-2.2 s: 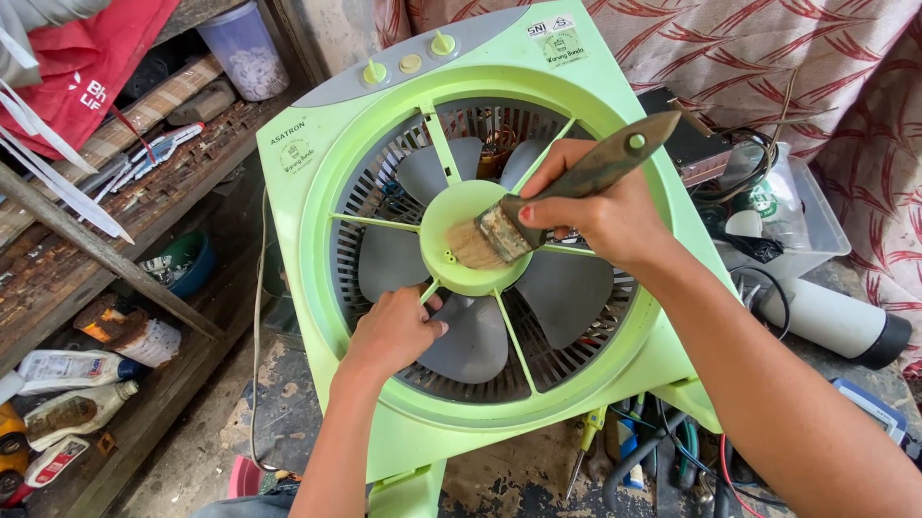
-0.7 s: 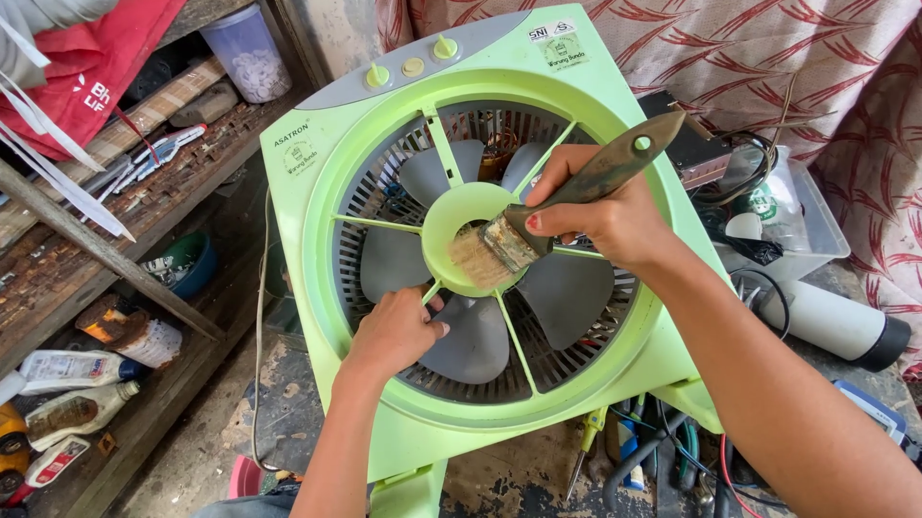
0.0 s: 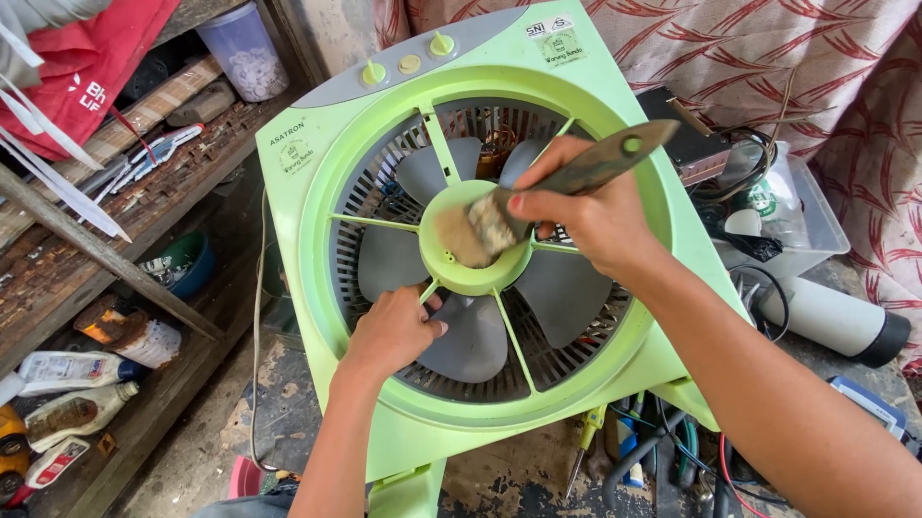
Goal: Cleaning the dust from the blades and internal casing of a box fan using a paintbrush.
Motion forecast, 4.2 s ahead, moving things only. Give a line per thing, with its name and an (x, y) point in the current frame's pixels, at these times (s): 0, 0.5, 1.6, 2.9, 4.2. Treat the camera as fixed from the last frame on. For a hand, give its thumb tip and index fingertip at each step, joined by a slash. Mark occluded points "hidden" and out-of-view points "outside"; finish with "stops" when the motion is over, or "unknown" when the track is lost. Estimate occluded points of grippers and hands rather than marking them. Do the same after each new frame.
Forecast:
paintbrush with dark green handle: (550, 187) (551, 182) (617, 138) (601, 160) (612, 149)
right hand: (513, 204)/(520, 184) (515, 197)/(528, 178) (579, 135)/(590, 135) (564, 157)/(560, 150) (579, 149)/(574, 141)

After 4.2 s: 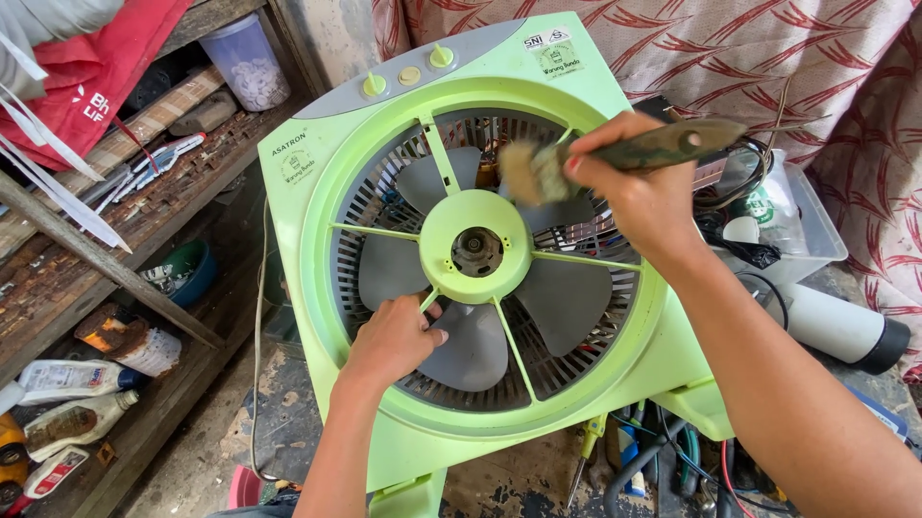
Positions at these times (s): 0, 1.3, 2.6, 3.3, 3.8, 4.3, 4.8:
paintbrush with dark green handle: (611, 157) (614, 156) (644, 142) (597, 176) (591, 173) (595, 168) (584, 178)
right hand: (579, 157)/(574, 149) (575, 150)/(572, 148) (619, 131)/(615, 124) (569, 184)/(558, 175) (580, 169)/(569, 171) (586, 165)/(576, 167) (563, 179)/(562, 177)

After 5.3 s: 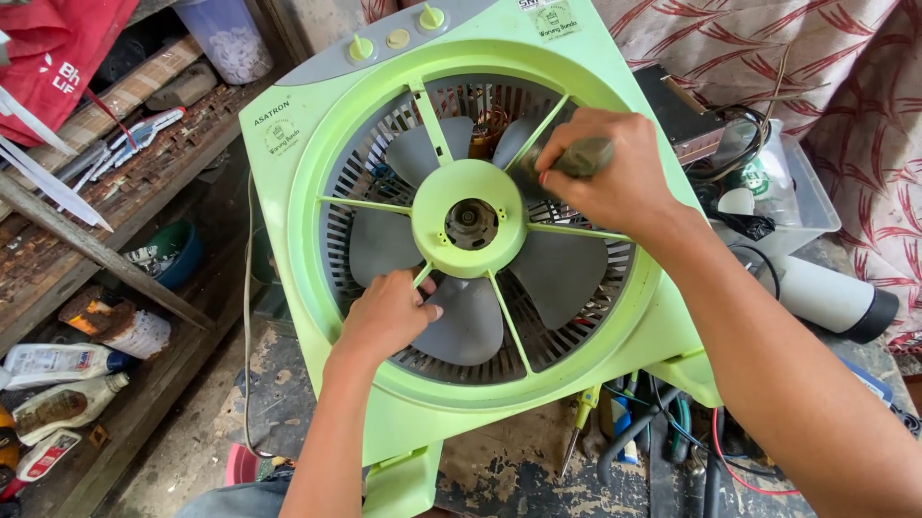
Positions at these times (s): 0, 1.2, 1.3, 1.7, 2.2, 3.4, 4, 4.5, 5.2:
paintbrush with dark green handle: (562, 164) (603, 103) (589, 120) (583, 124) (569, 151) (579, 132) (591, 125) (591, 122) (578, 130)
right hand: (546, 172)/(539, 171) (584, 92)/(600, 90) (577, 107)/(588, 111) (569, 106)/(574, 113) (562, 129)/(566, 134) (569, 115)/(576, 118) (588, 103)/(596, 108) (582, 111)/(588, 114) (568, 113)/(573, 116)

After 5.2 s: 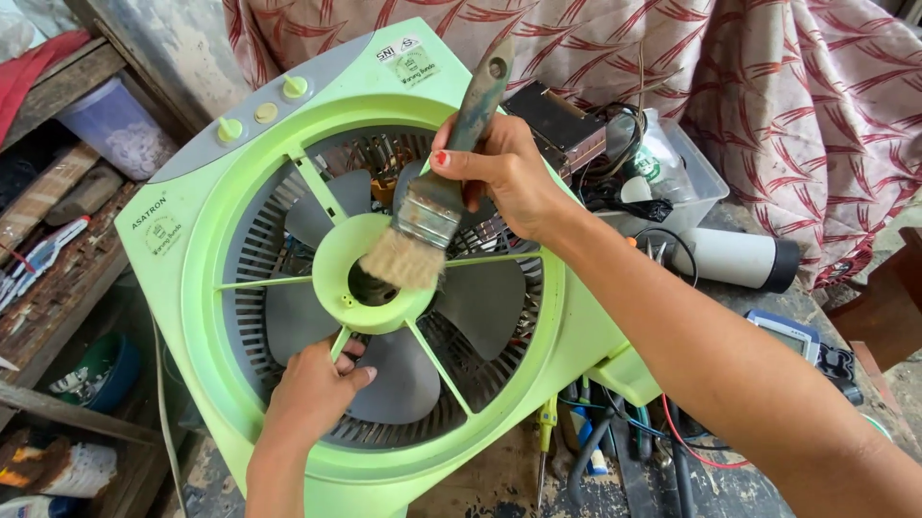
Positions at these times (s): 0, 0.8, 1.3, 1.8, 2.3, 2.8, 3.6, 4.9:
paintbrush with dark green handle: (448, 173) (442, 176) (448, 168) (460, 158) (461, 135) (466, 136) (474, 135) (463, 146)
left hand: (370, 371)/(360, 358) (367, 362)/(360, 367) (358, 172)/(331, 168) (349, 203)/(334, 182) stops
right hand: (432, 160)/(441, 160) (436, 165)/(440, 165) (441, 141)/(456, 143) (465, 133)/(467, 112) (444, 135)/(445, 130) (436, 142)/(439, 131) (454, 144)/(454, 136) (431, 153)/(435, 150)

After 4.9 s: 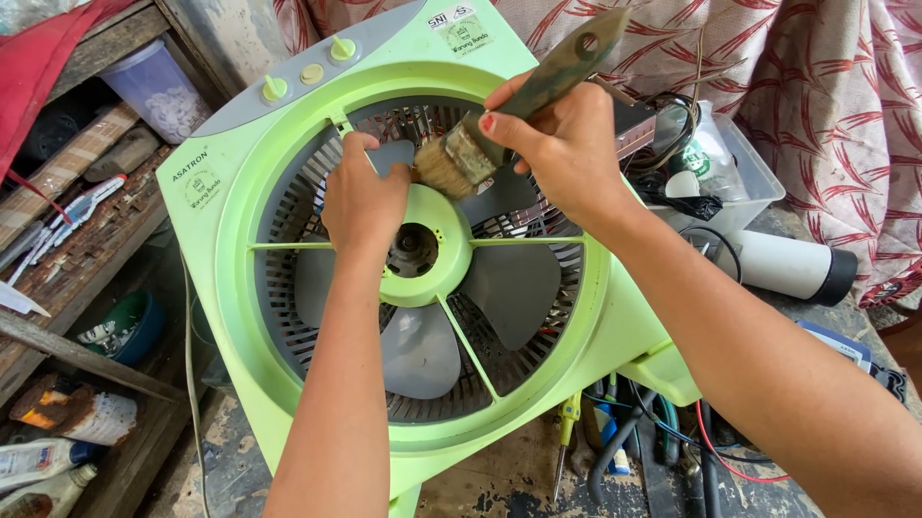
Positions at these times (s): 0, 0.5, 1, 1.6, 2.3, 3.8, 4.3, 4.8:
paintbrush with dark green handle: (516, 111) (541, 89) (561, 75) (519, 110) (544, 91) (528, 108) (547, 91) (578, 73)
right hand: (482, 116)/(486, 114) (510, 94)/(513, 84) (524, 79)/(529, 72) (484, 116)/(488, 115) (519, 92)/(521, 86) (503, 104)/(504, 111) (520, 89)/(521, 85) (542, 66)/(546, 68)

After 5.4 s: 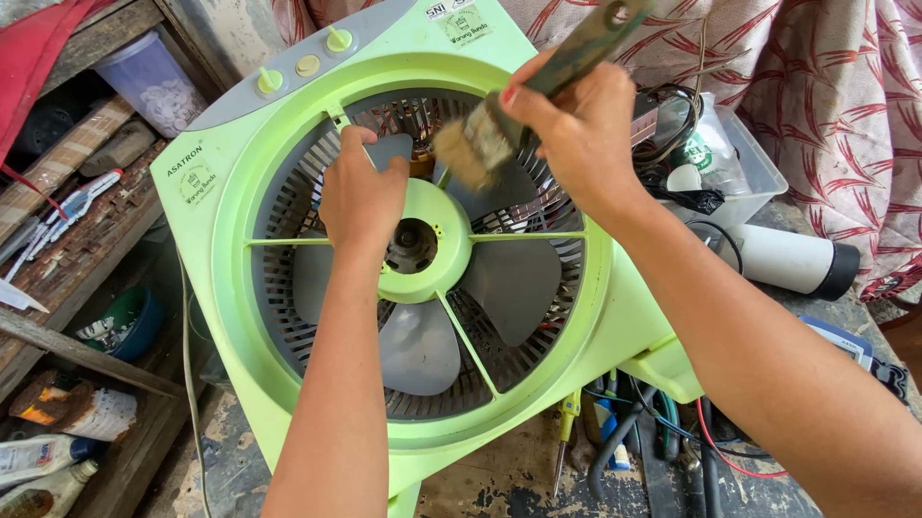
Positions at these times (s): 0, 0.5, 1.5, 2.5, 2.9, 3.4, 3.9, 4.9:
paintbrush with dark green handle: (537, 92) (524, 104) (548, 81) (563, 78) (579, 63) (545, 84) (532, 97) (518, 122)
right hand: (514, 94)/(510, 95) (495, 103)/(496, 112) (524, 84)/(521, 79) (534, 73)/(535, 68) (539, 60)/(546, 56) (515, 86)/(520, 71) (493, 106)/(500, 90) (492, 142)/(493, 126)

